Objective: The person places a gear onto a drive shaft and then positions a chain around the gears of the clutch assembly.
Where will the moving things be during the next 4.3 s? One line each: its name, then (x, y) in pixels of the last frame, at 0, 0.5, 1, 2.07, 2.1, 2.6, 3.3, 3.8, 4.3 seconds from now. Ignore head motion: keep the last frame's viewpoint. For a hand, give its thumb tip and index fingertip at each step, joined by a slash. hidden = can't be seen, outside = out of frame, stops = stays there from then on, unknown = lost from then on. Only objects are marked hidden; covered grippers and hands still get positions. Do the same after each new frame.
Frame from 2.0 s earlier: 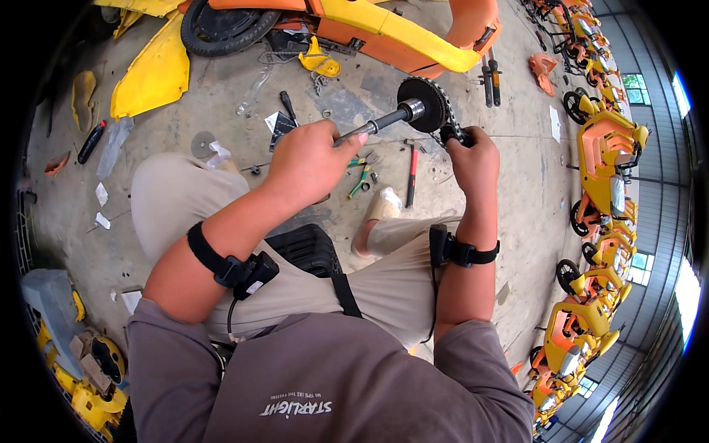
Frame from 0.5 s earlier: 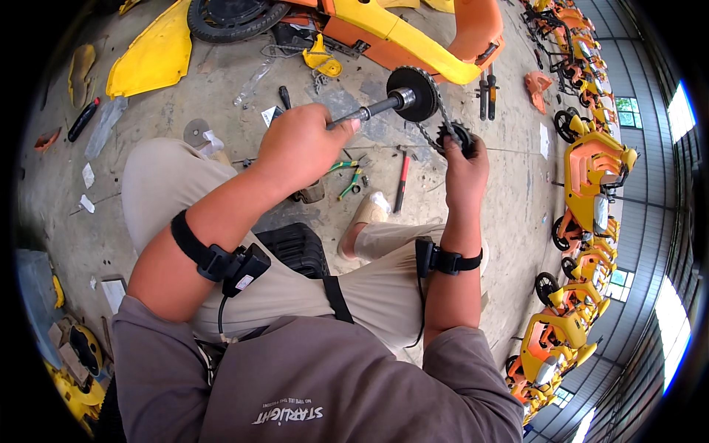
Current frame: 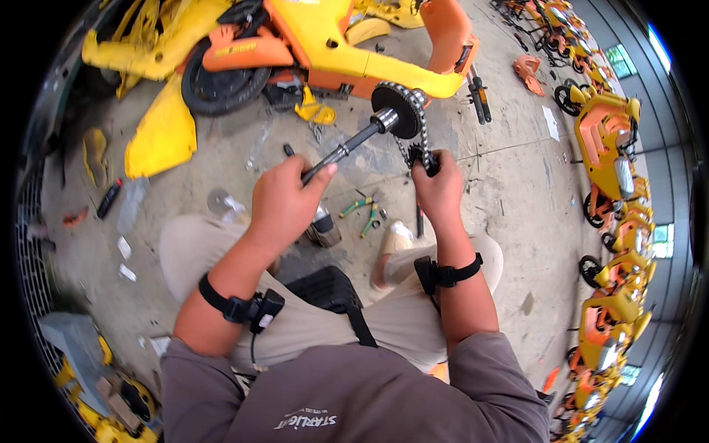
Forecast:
steel drive shaft with large gear: (374, 126) (399, 117) (404, 124) (390, 114) (390, 114) (397, 124) (401, 126) (391, 128) (387, 126)
small black sprocket gear: (423, 161) (423, 153) (425, 149) (417, 146) (416, 146) (409, 146) (415, 151) (416, 158) (416, 159)
metal roller chain loop: (419, 130) (438, 118) (448, 133) (436, 126) (435, 126) (437, 134) (442, 137) (434, 138) (429, 137)
left hand: (333, 169)/(306, 185) (332, 172)/(301, 179) (329, 177)/(298, 182) (322, 167)/(289, 178) (322, 167)/(289, 178) (328, 173)/(294, 184) stops
right hand: (417, 163)/(427, 158) (406, 151)/(418, 146) (446, 155)/(432, 134) (441, 160)/(425, 136) (441, 160)/(425, 136) (436, 159)/(418, 141) (437, 161)/(420, 139) (435, 168)/(419, 148) (413, 176)/(416, 152)

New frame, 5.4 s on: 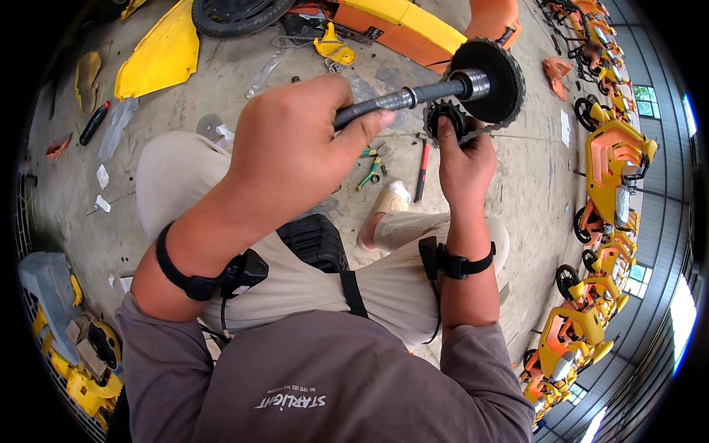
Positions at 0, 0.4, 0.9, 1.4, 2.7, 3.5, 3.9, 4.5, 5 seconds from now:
steel drive shaft with large gear: (452, 87) (457, 88) (457, 93) (469, 101) (499, 129) (499, 105) (488, 72) (467, 55) (474, 54)
small black sprocket gear: (446, 121) (450, 119) (445, 116) (451, 115) (469, 102) (471, 104) (463, 106) (451, 95) (453, 87)
metal roller chain loop: (477, 111) (481, 113) (476, 112) (482, 117) (504, 106) (508, 118) (512, 103) (496, 84) (504, 83)
left hand: (375, 122)/(337, 124) (379, 122)/(342, 127) (382, 123)/(346, 129) (387, 130)/(350, 133) (423, 167)/(381, 166) (395, 136)/(363, 143) (389, 104)/(346, 122) (373, 82)/(341, 103) (371, 82)/(337, 104)
right hand: (442, 122)/(452, 118) (443, 118)/(451, 109) (440, 115)/(443, 109) (441, 107)/(454, 97) (462, 99)/(462, 100) (461, 106)/(481, 107) (458, 120)/(463, 111) (449, 121)/(458, 116) (455, 115)/(460, 107)

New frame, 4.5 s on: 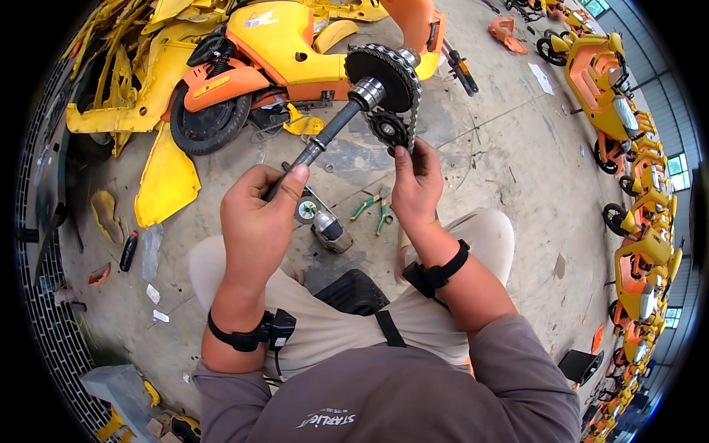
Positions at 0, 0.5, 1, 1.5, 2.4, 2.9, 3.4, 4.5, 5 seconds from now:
steel drive shaft with large gear: (358, 103) (362, 99) (365, 106) (346, 125) (404, 183) (404, 180) (396, 180) (394, 177) (384, 161)
small black sprocket gear: (389, 128) (386, 121) (380, 124) (411, 142) (454, 140) (452, 146) (444, 161) (443, 161) (436, 151)
metal roller chain loop: (407, 102) (411, 97) (411, 101) (392, 119) (432, 147) (427, 146) (420, 156) (419, 152) (411, 140)
left hand: (301, 168)/(292, 191) (298, 171)/(288, 194) (302, 172)/(291, 196) (293, 172)/(289, 198) (389, 196)/(398, 222) (408, 193)/(408, 214) (397, 198)/(396, 210) (384, 197)/(379, 199) (376, 183)/(373, 184)
right hand: (397, 151)/(405, 141) (398, 144)/(402, 133) (361, 135)/(381, 115) (402, 147)/(411, 142) (448, 143)/(447, 138) (447, 148)/(446, 139) (444, 132)/(441, 153) (431, 152)/(438, 161) (429, 159)/(436, 153)

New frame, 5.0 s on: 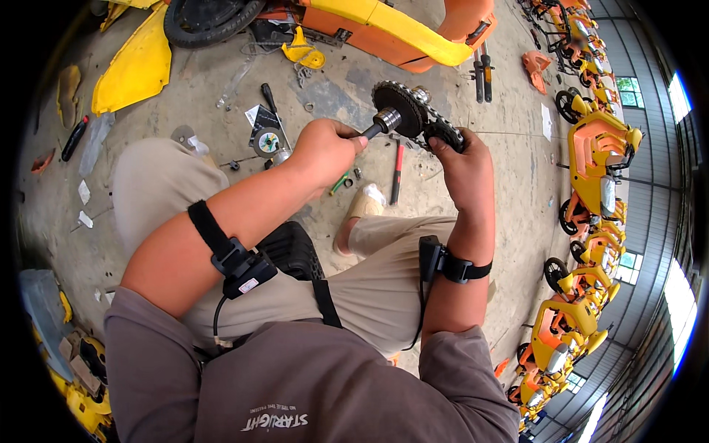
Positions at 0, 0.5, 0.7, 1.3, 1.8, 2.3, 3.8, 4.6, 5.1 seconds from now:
steel drive shaft with large gear: (384, 122) (379, 123) (368, 129) (363, 127) (362, 131) (370, 132) (365, 126) stops
small black sprocket gear: (443, 137) (433, 144) (423, 143) (423, 156) (423, 156) (433, 152) (428, 161) (426, 161) (427, 155)
metal roller chain loop: (424, 114) (417, 119) (407, 123) (402, 129) (399, 133) (409, 129) stops
left hand: (366, 141)/(360, 142) (357, 141)/(349, 140) (357, 150)/(340, 153) (348, 152)/(337, 154) (348, 154)/(335, 153) (355, 151)/(348, 160) (351, 138)/(339, 157) (358, 146)/(342, 160) (358, 147)/(343, 149)
right hand: (434, 142)/(441, 139) (425, 150)/(424, 143) (417, 153)/(415, 147) (449, 136)/(412, 148) (418, 154)/(414, 158) (425, 156)/(422, 155) (415, 170)/(426, 162) (416, 168)/(424, 160) (424, 169)/(423, 157)

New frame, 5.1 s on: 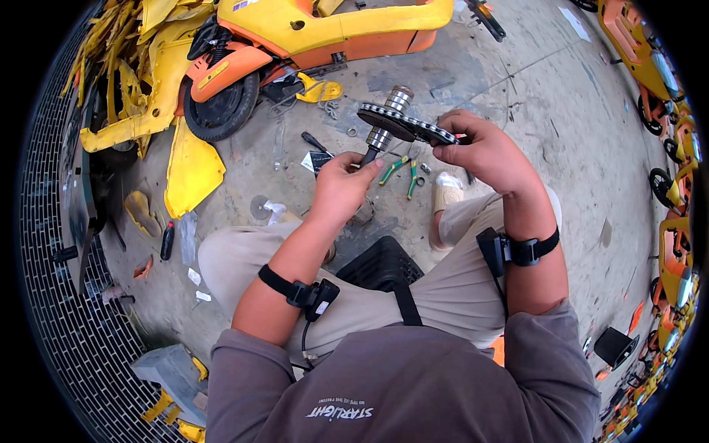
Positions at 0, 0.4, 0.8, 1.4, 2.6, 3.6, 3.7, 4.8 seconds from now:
steel drive shaft with large gear: (378, 138) (373, 135) (368, 134) (365, 139) (360, 151) (354, 134) (362, 139) (399, 142)
small black sprocket gear: (436, 137) (436, 135) (437, 136) (440, 137) (435, 150) (401, 97) (396, 97) (410, 158)
metal roller chain loop: (408, 123) (404, 119) (402, 119) (399, 120) (395, 129) (382, 97) (382, 100) (411, 145)
left hand: (380, 160)/(373, 167) (378, 157)/(373, 166) (367, 152)/(366, 167) (349, 149)/(364, 173) (347, 164)/(346, 195) (350, 142)/(356, 159) (356, 147)/(362, 162) (259, 195)/(262, 196)
right hand: (438, 153)/(437, 140) (436, 149)/(440, 139) (435, 152)/(440, 138) (437, 156)/(443, 140) (428, 168)/(428, 141) (392, 109)/(402, 106) (389, 104)/(401, 104) (403, 159)/(405, 161)

